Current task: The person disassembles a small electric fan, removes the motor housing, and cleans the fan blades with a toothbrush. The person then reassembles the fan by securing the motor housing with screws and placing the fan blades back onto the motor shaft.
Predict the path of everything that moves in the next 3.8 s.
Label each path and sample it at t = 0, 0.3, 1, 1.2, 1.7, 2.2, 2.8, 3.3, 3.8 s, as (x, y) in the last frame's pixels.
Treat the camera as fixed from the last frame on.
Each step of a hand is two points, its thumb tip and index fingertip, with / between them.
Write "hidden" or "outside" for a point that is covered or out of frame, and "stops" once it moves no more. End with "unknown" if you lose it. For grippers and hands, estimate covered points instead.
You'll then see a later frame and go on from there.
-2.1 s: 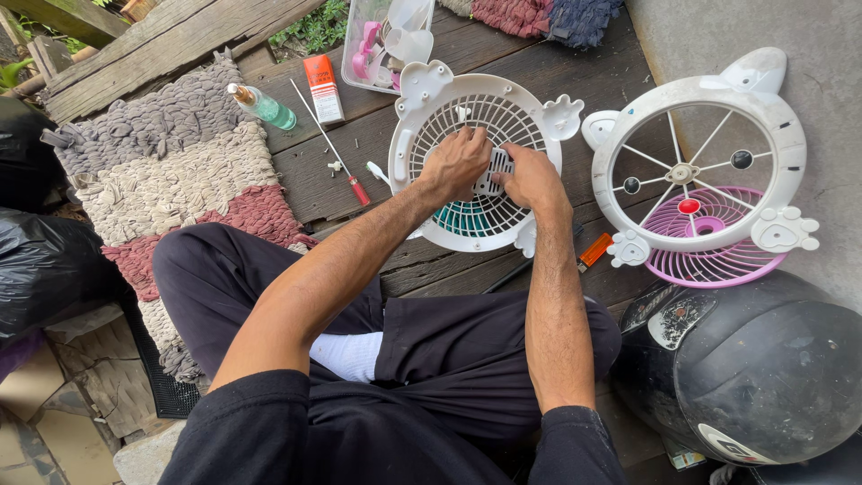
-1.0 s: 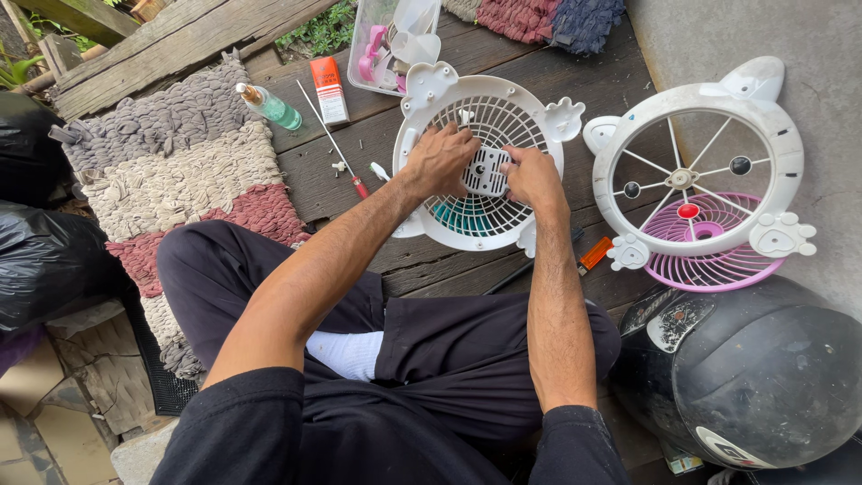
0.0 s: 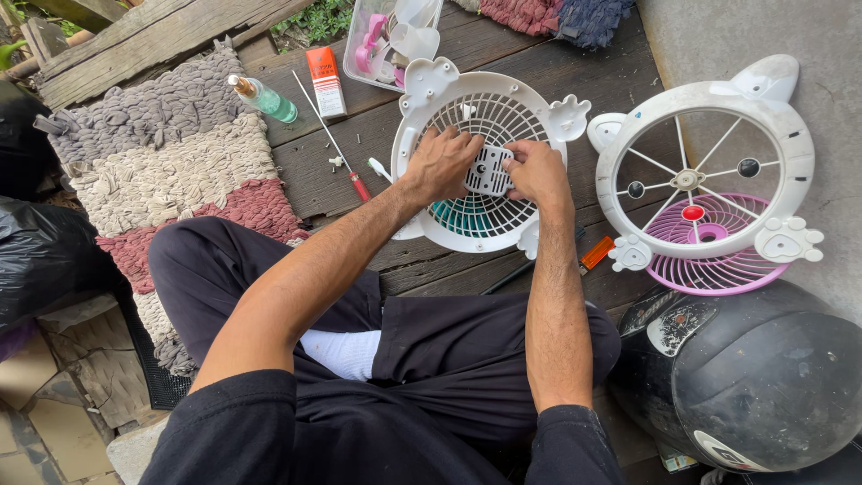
white fan rear grille with motor housing: (480, 162) (480, 161) (483, 159) (483, 159) (478, 162) (480, 162) (486, 161) (491, 172) (517, 186)
left hand: (460, 190)/(474, 146) (456, 193)/(470, 148) (454, 160)/(451, 149) (448, 163)/(451, 150) (437, 173)/(452, 145) (440, 171)/(451, 152) (448, 161)/(452, 145) (418, 160)/(414, 144) (334, 180)/(332, 171)
right hand: (506, 162)/(506, 148) (505, 161)/(506, 148) (507, 163)/(509, 148) (506, 164)/(506, 146) (506, 170)/(504, 151) (510, 166)/(510, 139) (504, 157)/(507, 135) (475, 164)/(473, 146) (357, 202)/(352, 188)

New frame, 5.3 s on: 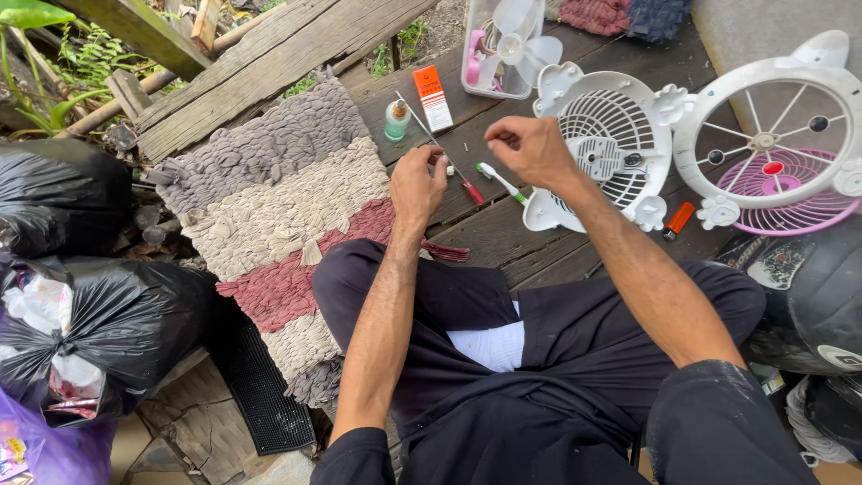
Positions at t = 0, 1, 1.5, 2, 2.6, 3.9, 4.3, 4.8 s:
white fan rear grille with motor housing: (603, 151) (585, 145) (579, 145) (580, 143) (585, 143) (599, 162) stops
left hand: (445, 157)/(439, 151) (533, 137)/(542, 105) (539, 140)/(561, 107) (530, 141)/(532, 129) (526, 142)/(527, 138) (446, 177)/(437, 162) (441, 191)/(434, 173) (445, 193)/(440, 173)
right hand: (492, 144)/(490, 136) (560, 140)/(555, 133) (545, 139)/(548, 135) (550, 137)/(547, 134) (559, 136)/(558, 124) (482, 179)/(484, 167) (470, 187)/(471, 170) (470, 187)/(476, 169)

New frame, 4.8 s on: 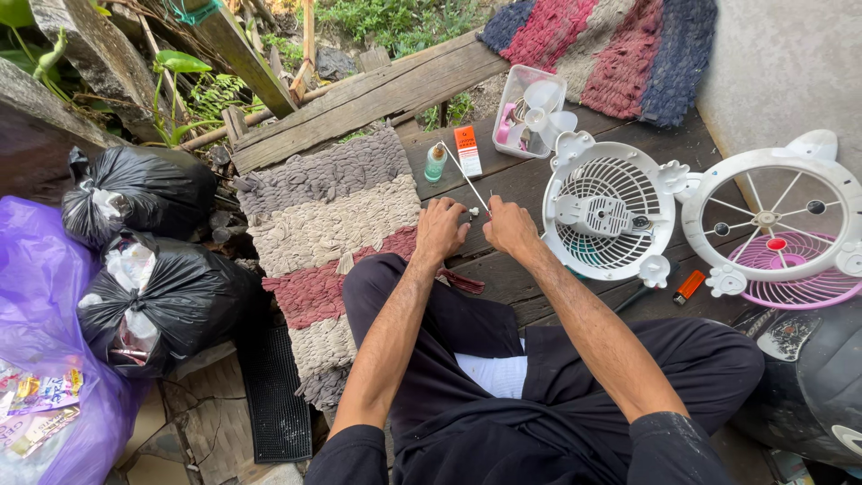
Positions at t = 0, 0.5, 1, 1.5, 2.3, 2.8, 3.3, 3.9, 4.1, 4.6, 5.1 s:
white fan rear grille with motor housing: (609, 210) (609, 210) (609, 210) (600, 222) (580, 211) (579, 212) (578, 211) (582, 214) (586, 215) stops
long red-handled screwdriver: (473, 187) (503, 169) (643, 177) (671, 183) (624, 175) (624, 177) (623, 176) (601, 179) (595, 176) (591, 184) (585, 192)
left hand: (467, 227)/(465, 210) (511, 198)/(522, 164) (625, 205)/(619, 197) (572, 215)/(589, 194) (552, 198)/(554, 190) (548, 200)/(549, 198) (551, 198)/(546, 198) (554, 202)/(550, 201) (555, 205)/(552, 202) stops
right hand: (489, 225)/(496, 211) (540, 213)/(536, 194) (676, 188)/(674, 174) (707, 174)/(723, 155) (645, 170)/(659, 155) (640, 172)/(656, 154) (652, 180)/(654, 155) (622, 177)/(637, 171) (608, 179)/(629, 173) (603, 186)/(627, 187) (597, 195)/(617, 190)

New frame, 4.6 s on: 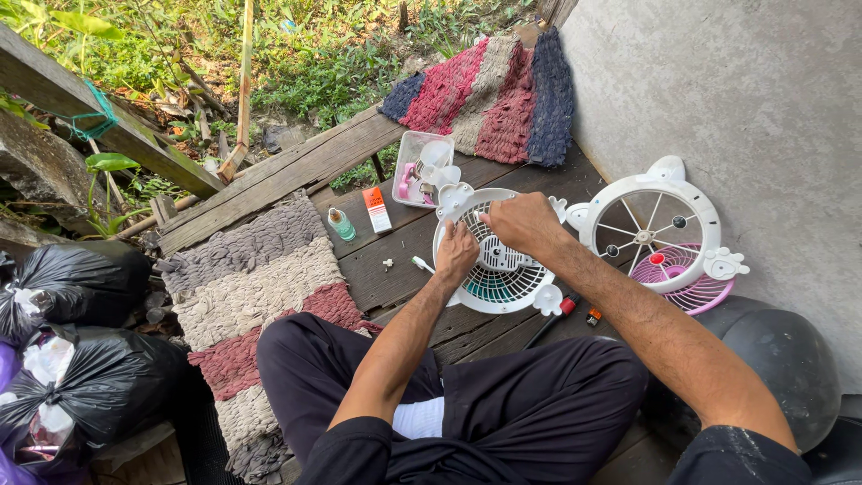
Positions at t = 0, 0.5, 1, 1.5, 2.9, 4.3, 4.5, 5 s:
left hand: (465, 245)/(464, 242) (467, 245)/(464, 246) (466, 249)/(465, 248) (466, 252)/(462, 256) stops
right hand: (481, 221)/(505, 219) (479, 230)/(497, 223) (473, 232)/(485, 220) (476, 222)/(481, 215) (476, 222)/(483, 209) (481, 217)/(488, 202) (485, 217)/(477, 209) (487, 234)/(482, 216)

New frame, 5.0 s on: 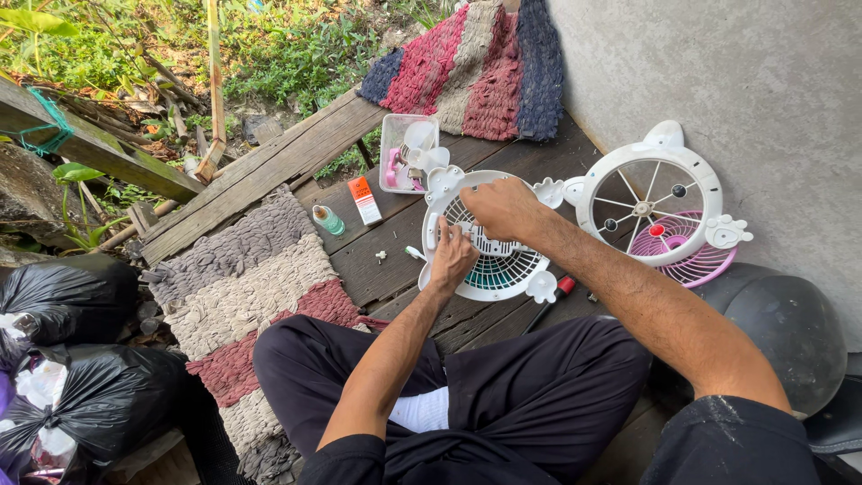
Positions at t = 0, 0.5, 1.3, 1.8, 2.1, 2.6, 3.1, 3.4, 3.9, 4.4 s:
long red-handled screwdriver: hidden hidden hidden hidden (502, 191) (406, 193) (386, 225) (389, 230) (384, 234) (376, 232)
left hand: (459, 250)/(458, 250) (458, 252)/(457, 252) (487, 289)/(460, 278) (479, 280)/(465, 273) (443, 261)/(439, 255) (382, 270)/(375, 265) (396, 267)/(386, 257) (397, 264)/(389, 256) (390, 263)/(385, 257) (384, 256)/(383, 256)
right hand: (484, 223)/(478, 204) (475, 222)/(481, 202) (477, 227)/(488, 212) (476, 213)/(484, 198) (491, 194)/(504, 187) (416, 214)/(410, 199) (396, 248)/(394, 232) (409, 265)/(408, 246) (405, 267)/(404, 249) (387, 267)/(382, 251)

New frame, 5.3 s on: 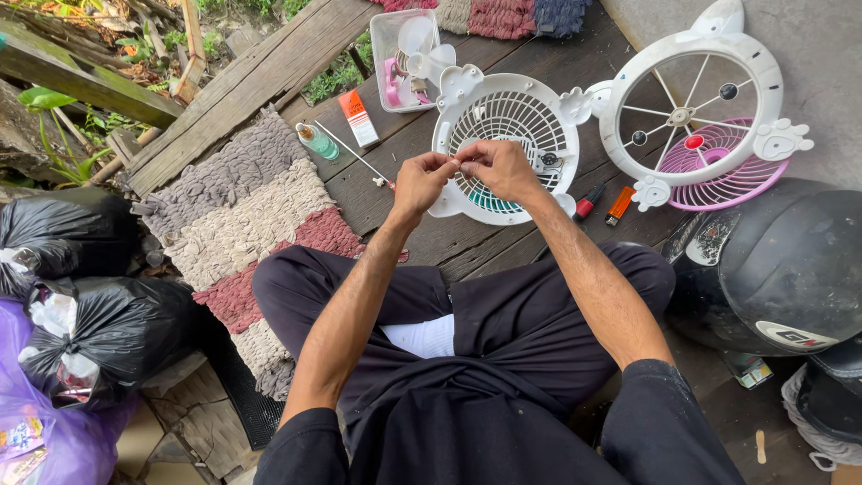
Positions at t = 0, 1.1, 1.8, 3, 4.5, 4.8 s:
white fan rear grille with motor housing: (506, 148) (510, 133) (512, 134) (509, 128) (506, 152) (506, 152)
left hand: (455, 164)/(455, 168) (459, 155)/(438, 137) (461, 160)/(444, 150) (462, 153)/(449, 149) (385, 202)/(376, 185) (386, 204)/(379, 184)
right hand: (463, 165)/(457, 157) (469, 148)/(466, 147) (467, 144)/(467, 141) (469, 140)/(471, 138) (404, 194)/(402, 179) (392, 193)/(394, 171)

